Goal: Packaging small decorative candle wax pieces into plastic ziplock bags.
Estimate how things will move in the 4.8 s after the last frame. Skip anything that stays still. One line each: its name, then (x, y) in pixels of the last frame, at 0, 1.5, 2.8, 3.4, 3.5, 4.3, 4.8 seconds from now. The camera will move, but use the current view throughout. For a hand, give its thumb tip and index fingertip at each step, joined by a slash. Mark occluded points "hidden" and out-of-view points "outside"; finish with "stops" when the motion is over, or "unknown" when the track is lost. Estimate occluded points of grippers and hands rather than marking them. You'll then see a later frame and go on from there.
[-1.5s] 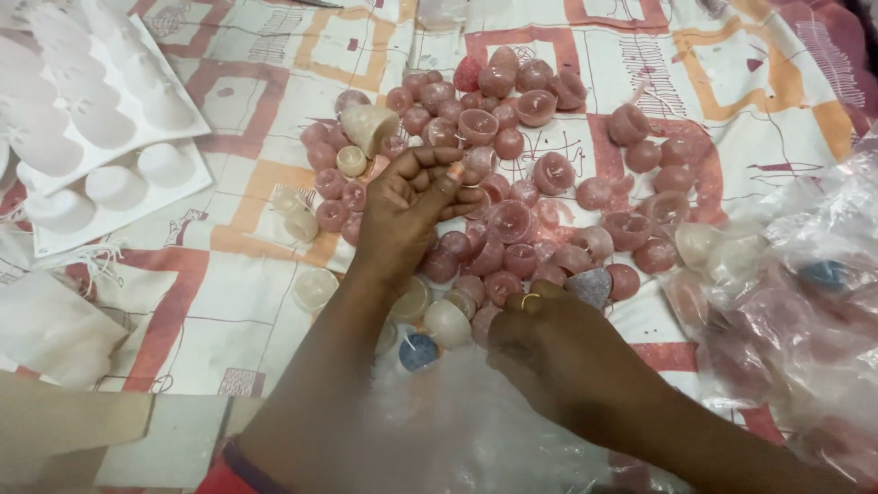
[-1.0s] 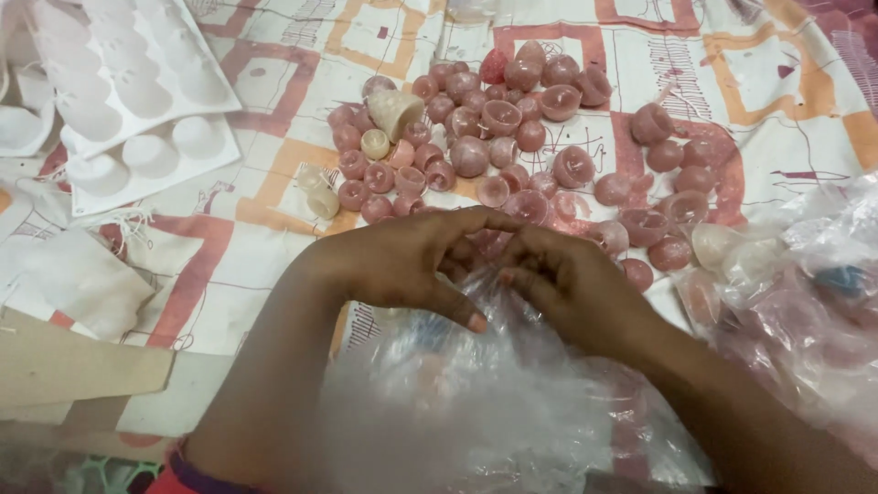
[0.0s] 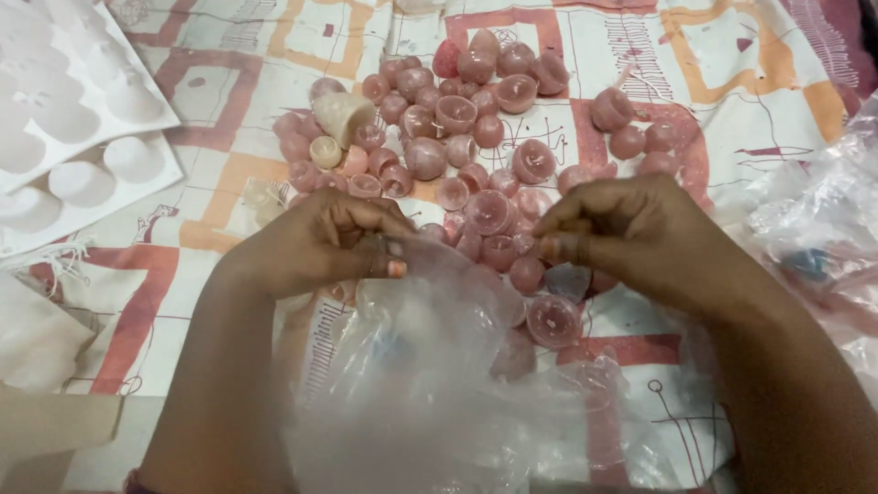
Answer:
large clear ziplock bag: (418, 357) (464, 350) (442, 369) (468, 354) (473, 353) (480, 358) (458, 356)
wide pink cup-shaped candle: (553, 320) (556, 187) hidden hidden hidden hidden hidden
grey-blue candle: (567, 281) (567, 281) (567, 281) (567, 281) (564, 274) (536, 206) (485, 292)
left hand: (396, 272)/(418, 237) (469, 248)/(442, 231) (468, 233)/(462, 222) (457, 226)/(448, 226) (465, 230)/(453, 227) (476, 265)/(482, 255) (452, 236)/(455, 238)
right hand: (555, 246)/(542, 245) (558, 189)/(573, 165) (546, 360)/(502, 322) (565, 255)/(557, 249) (575, 277)/(569, 248) (554, 222)/(548, 202) (515, 294)/(508, 298)

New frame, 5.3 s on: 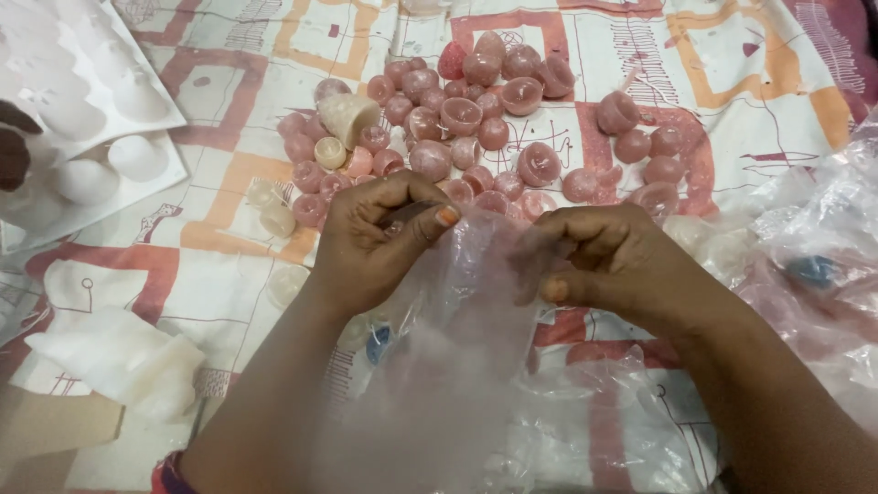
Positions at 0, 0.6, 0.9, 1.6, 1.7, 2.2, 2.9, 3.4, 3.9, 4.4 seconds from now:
large clear ziplock bag: (450, 350) (459, 312) (449, 302) (451, 271) (455, 278) (447, 279) (445, 245) (485, 169) (471, 181) (462, 175)
wide pink cup-shaped candle: hidden hidden hidden hidden hidden hidden (453, 320) (506, 260) (501, 246) (494, 243)
left hand: (450, 219)/(450, 219) (424, 190)/(441, 201) (434, 174)/(433, 184) (434, 150)/(440, 163) (436, 149)/(442, 158) (417, 141)/(442, 145) (389, 117)/(400, 116) (437, 164)/(455, 171) (403, 133)/(413, 144) (389, 137)/(384, 115)
right hand: (543, 273)/(518, 251) (587, 172)/(534, 199) (525, 234)/(509, 209) (493, 180)/(501, 180) (513, 149)/(514, 174) (499, 162)/(498, 187) (499, 192)/(513, 196) (550, 111)/(558, 91) (538, 136)/(565, 113) (534, 149)/(525, 124)

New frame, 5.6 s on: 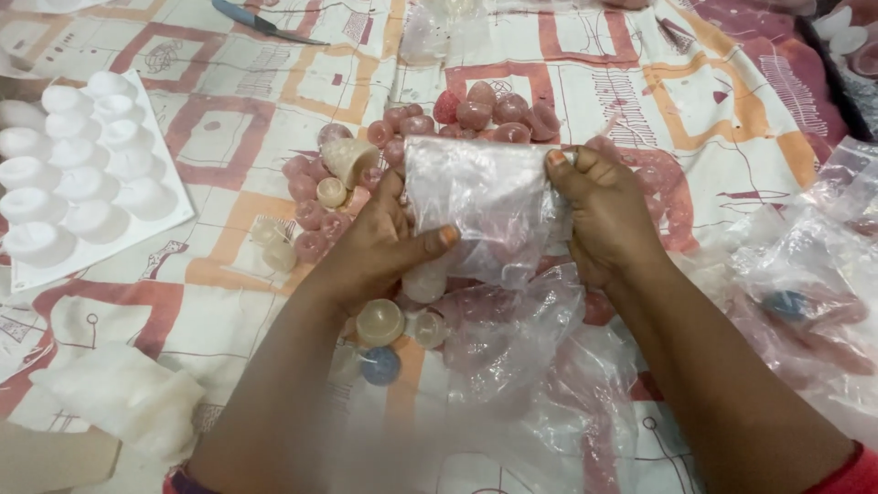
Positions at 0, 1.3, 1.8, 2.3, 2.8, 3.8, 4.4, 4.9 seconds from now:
large clear ziplock bag: (484, 213) (838, 311) (790, 297) stops
wide pink cup-shaped candle: (505, 236) outside outside hidden hidden hidden hidden hidden
grey-blue candle: hidden (816, 352) (839, 371) hidden hidden hidden hidden hidden
small clear ziplock bag: hidden hidden hidden (589, 423) (494, 198) (460, 288) (454, 289) (453, 297)
left hand: (445, 217)/(424, 166) (799, 326)/(769, 205) (756, 267)/(746, 224) (526, 400)/(548, 383) (473, 264)/(461, 278) (450, 227)/(462, 209) (439, 245)/(435, 228) (453, 255)/(442, 241)
right hand: (551, 155)/(541, 168) outside (690, 413)/(701, 370) (666, 420)/(632, 402) (537, 192)/(532, 188) (490, 245)/(493, 197) (486, 261)/(485, 224) (498, 255)/(498, 248)

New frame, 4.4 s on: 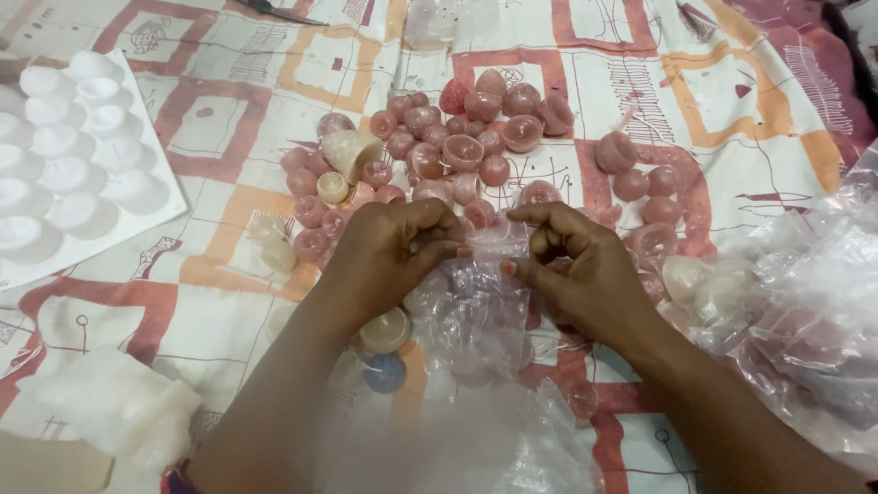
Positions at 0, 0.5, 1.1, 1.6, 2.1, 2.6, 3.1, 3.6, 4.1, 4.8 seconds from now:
small clear ziplock bag: (476, 299) (476, 311) (466, 300) (493, 290) (474, 303) (482, 317) (479, 308) (463, 296) (459, 295) (461, 311)
large white dome candle: hidden hidden hidden (421, 293) (411, 173) (468, 267) (466, 305) (438, 299) (431, 297) (434, 306)
large pink dome candle: (432, 193) (432, 193) (432, 193) (432, 193) (432, 193) (432, 193) (432, 193) (446, 202) (463, 179) (464, 213)
left hand: (461, 252)/(457, 235) (478, 266)/(466, 251) (454, 241)/(463, 239) (423, 332)/(446, 263) (392, 173)/(402, 145) (471, 251)/(476, 230) (468, 277)/(451, 244) (431, 213)/(447, 171) (443, 206)/(435, 163) (453, 213)/(457, 188)
right hand: (510, 270)/(509, 230) (525, 266)/(525, 259) (518, 251)/(518, 247) (539, 237)/(527, 239) (525, 261)/(507, 256) (514, 275)/(491, 269) (530, 266)/(515, 252) (511, 273)/(511, 264) (515, 273)/(500, 260) (508, 275)/(497, 258)

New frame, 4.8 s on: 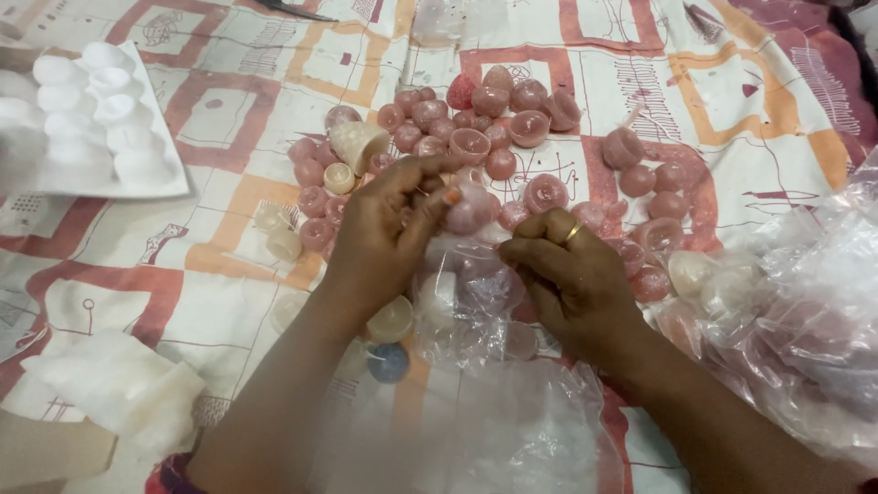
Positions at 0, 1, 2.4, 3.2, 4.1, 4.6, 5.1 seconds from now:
small clear ziplock bag: (466, 302) (498, 250) (418, 264) (500, 307) (500, 304) (478, 284) (472, 273)
large white dome candle: (439, 298) (516, 259) (499, 238) stops
small pale pink candle: hidden hidden hidden (524, 212) (522, 231) (485, 256) (443, 283)
left hand: (460, 203)/(463, 179) (455, 244)/(451, 156) (401, 209)/(424, 170) (493, 270)/(496, 260) (492, 263)/(502, 252) (478, 252)/(470, 245) (455, 224)/(450, 212)
right hand: (514, 266)/(503, 249) (550, 222)/(552, 210) (469, 326)/(461, 302) (522, 237)/(535, 194) (543, 240)/(506, 232) (570, 210)/(561, 218) (518, 346)/(545, 339)

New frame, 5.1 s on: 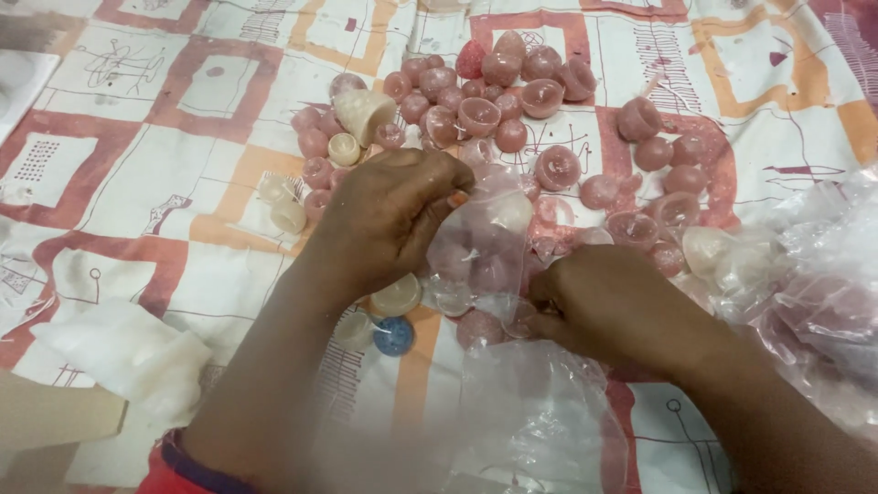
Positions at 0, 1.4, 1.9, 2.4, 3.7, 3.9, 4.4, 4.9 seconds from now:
small clear ziplock bag: (480, 247) (431, 203) (430, 197) (518, 260) (496, 242) (497, 246) (485, 243) (498, 255)
small pale pink candle: (450, 258) (412, 241) (411, 246) (466, 291) (459, 279) (458, 282) (448, 287) hidden
small white dome candle: (453, 296) (453, 296) (448, 294) (573, 156) (501, 269) (504, 276) (497, 294) (511, 294)
left hand: (462, 195)/(457, 182) (406, 140)/(415, 134) (403, 137)/(402, 139) (504, 243)/(510, 220) (488, 232)/(475, 128) (471, 227)/(471, 210) (459, 200)/(469, 186) (486, 304)/(503, 236)
right hand: (527, 324)/(555, 317) (491, 288)/(482, 275) (470, 324)/(448, 294) (579, 188)/(571, 158) (544, 209)/(545, 208) (549, 199)/(547, 205) (539, 213)/(538, 205) (541, 206)/(537, 198)

